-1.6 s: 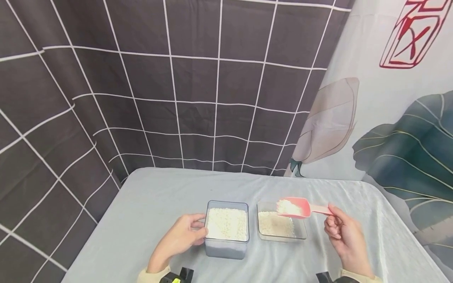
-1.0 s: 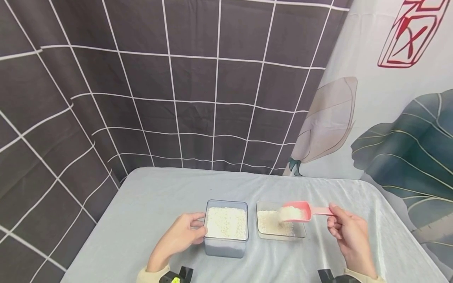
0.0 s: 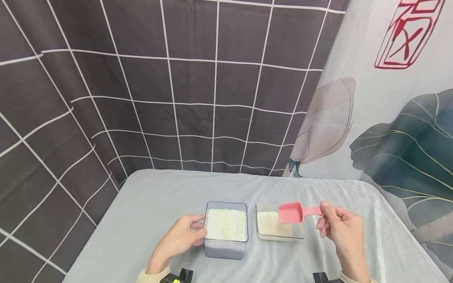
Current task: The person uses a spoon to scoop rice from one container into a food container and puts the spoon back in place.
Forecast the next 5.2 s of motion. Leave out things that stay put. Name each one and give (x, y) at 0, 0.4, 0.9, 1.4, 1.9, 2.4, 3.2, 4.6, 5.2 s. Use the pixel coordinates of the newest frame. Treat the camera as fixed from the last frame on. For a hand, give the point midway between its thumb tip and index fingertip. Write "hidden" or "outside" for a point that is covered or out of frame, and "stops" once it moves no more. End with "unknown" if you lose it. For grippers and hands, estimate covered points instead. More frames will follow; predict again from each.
pink plastic scoop: (296, 212) (280, 212) (257, 219) (241, 223) (233, 228) (229, 228) (235, 222) (273, 206) (291, 204)
right hand: (323, 209) (312, 211) (287, 216) (261, 224) (248, 229) (248, 225) (265, 216) (307, 207) (323, 203)

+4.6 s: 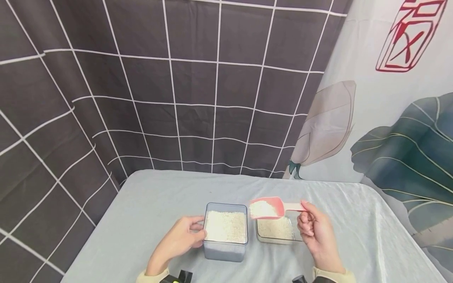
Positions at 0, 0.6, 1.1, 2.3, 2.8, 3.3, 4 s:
pink plastic scoop: (273, 208) (291, 206) (291, 212) (262, 213) (238, 224) (229, 230) (226, 227)
right hand: (308, 209) (323, 205) (318, 207) (295, 210) (262, 222) (249, 230) (254, 223)

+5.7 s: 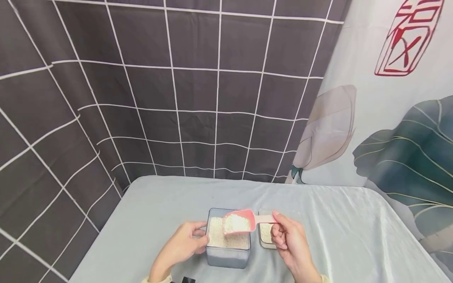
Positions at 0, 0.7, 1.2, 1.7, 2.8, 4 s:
pink plastic scoop: (246, 222) (246, 220) (254, 216) (279, 212) (306, 219) (276, 214)
right hand: (277, 218) (277, 218) (289, 218) (313, 214) (335, 213) (311, 212)

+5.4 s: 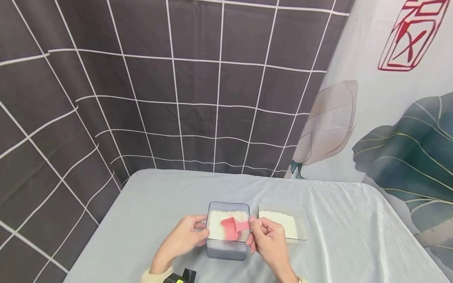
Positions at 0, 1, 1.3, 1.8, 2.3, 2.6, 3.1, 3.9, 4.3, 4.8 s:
pink plastic scoop: (233, 228) (227, 229) (228, 227) (236, 221) (241, 218) (245, 216) (267, 208) (293, 209) (291, 213) (290, 212)
right hand: (253, 229) (256, 228) (258, 223) (269, 221) (275, 218) (281, 219) (305, 213) (325, 207) (319, 208) (316, 209)

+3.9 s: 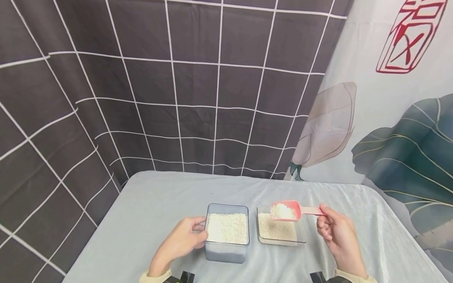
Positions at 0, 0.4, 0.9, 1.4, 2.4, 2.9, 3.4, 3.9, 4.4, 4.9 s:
pink plastic scoop: (292, 211) (290, 215) (289, 213) (266, 214) (238, 227) (229, 232) (225, 232) (228, 228) (233, 224) (238, 221)
right hand: (324, 209) (317, 210) (315, 211) (299, 212) (261, 229) (247, 234) (251, 232) (259, 227) (266, 225) (271, 222)

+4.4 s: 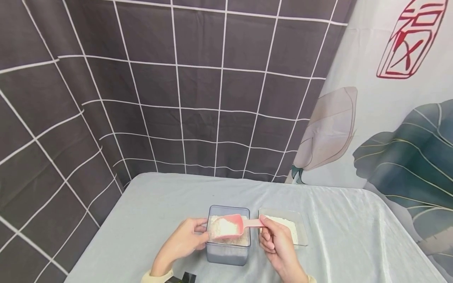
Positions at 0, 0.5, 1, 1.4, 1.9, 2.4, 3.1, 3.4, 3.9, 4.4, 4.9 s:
pink plastic scoop: (234, 226) (239, 223) (248, 219) (258, 215) (276, 211) (294, 213) (298, 216) (291, 213) (268, 216) (244, 227) (240, 229)
right hand: (267, 226) (272, 224) (284, 221) (294, 218) (312, 214) (327, 214) (324, 213) (322, 211) (303, 218) (275, 225) (261, 229)

